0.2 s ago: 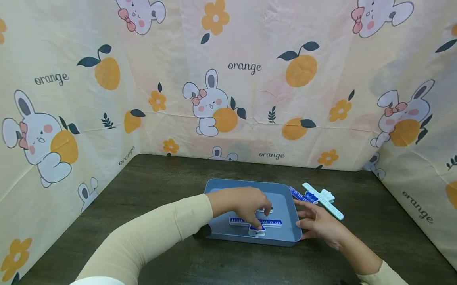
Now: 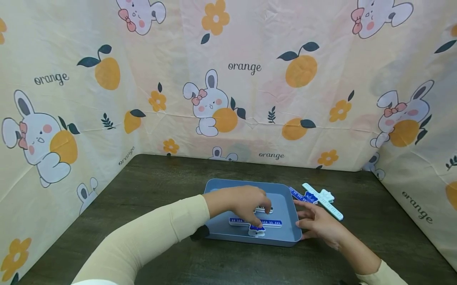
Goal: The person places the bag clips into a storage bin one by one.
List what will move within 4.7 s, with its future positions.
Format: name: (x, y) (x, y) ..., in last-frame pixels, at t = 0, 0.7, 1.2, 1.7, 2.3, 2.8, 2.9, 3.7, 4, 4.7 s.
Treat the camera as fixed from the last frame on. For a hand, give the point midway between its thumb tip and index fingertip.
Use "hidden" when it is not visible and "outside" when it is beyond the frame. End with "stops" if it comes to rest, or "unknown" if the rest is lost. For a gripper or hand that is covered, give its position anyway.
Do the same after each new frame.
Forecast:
left hand: (265, 222) (256, 216) (245, 214) (232, 208) (215, 203) (206, 197) (204, 196) (202, 193) (202, 195) (204, 198)
right hand: (294, 213) (295, 212) (300, 214) (305, 218) (311, 216) (316, 209) (316, 208) (307, 200) (305, 199) (307, 205)

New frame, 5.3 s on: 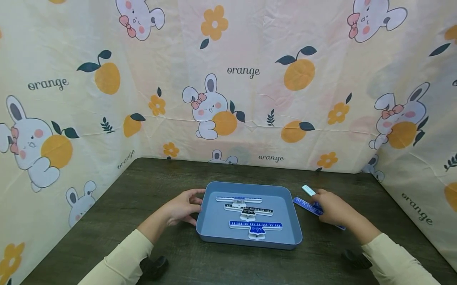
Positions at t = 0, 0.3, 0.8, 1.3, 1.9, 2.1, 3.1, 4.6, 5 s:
blue piano-pattern bag clip: (318, 210) (323, 210) (325, 205) (324, 203) (312, 199) (307, 198) (276, 202) (265, 205) (265, 205)
right hand: (316, 212) (320, 214) (323, 210) (322, 207) (311, 203) (306, 202) (276, 204) (266, 203) (265, 206)

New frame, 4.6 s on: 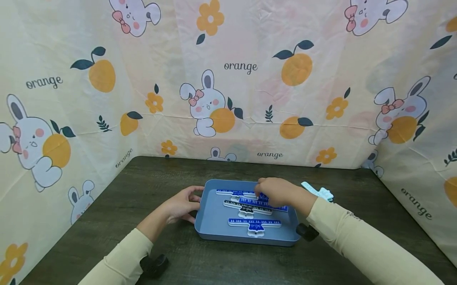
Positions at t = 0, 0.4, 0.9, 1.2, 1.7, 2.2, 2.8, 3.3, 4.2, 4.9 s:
right hand: (264, 201) (263, 203) (264, 208) (263, 210) (271, 208) (282, 204) (297, 201) (306, 198) (315, 190) (317, 195)

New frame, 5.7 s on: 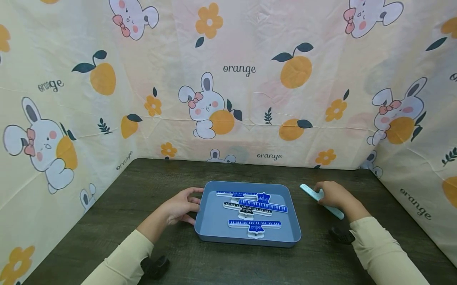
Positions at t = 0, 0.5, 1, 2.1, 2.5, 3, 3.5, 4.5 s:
pale mint bag clip: (322, 199) (322, 200) (322, 199) (309, 195) (302, 195) (293, 197) (279, 201) (247, 207)
right hand: (318, 198) (318, 200) (317, 199) (303, 196) (297, 196) (288, 199) (274, 203) (243, 211)

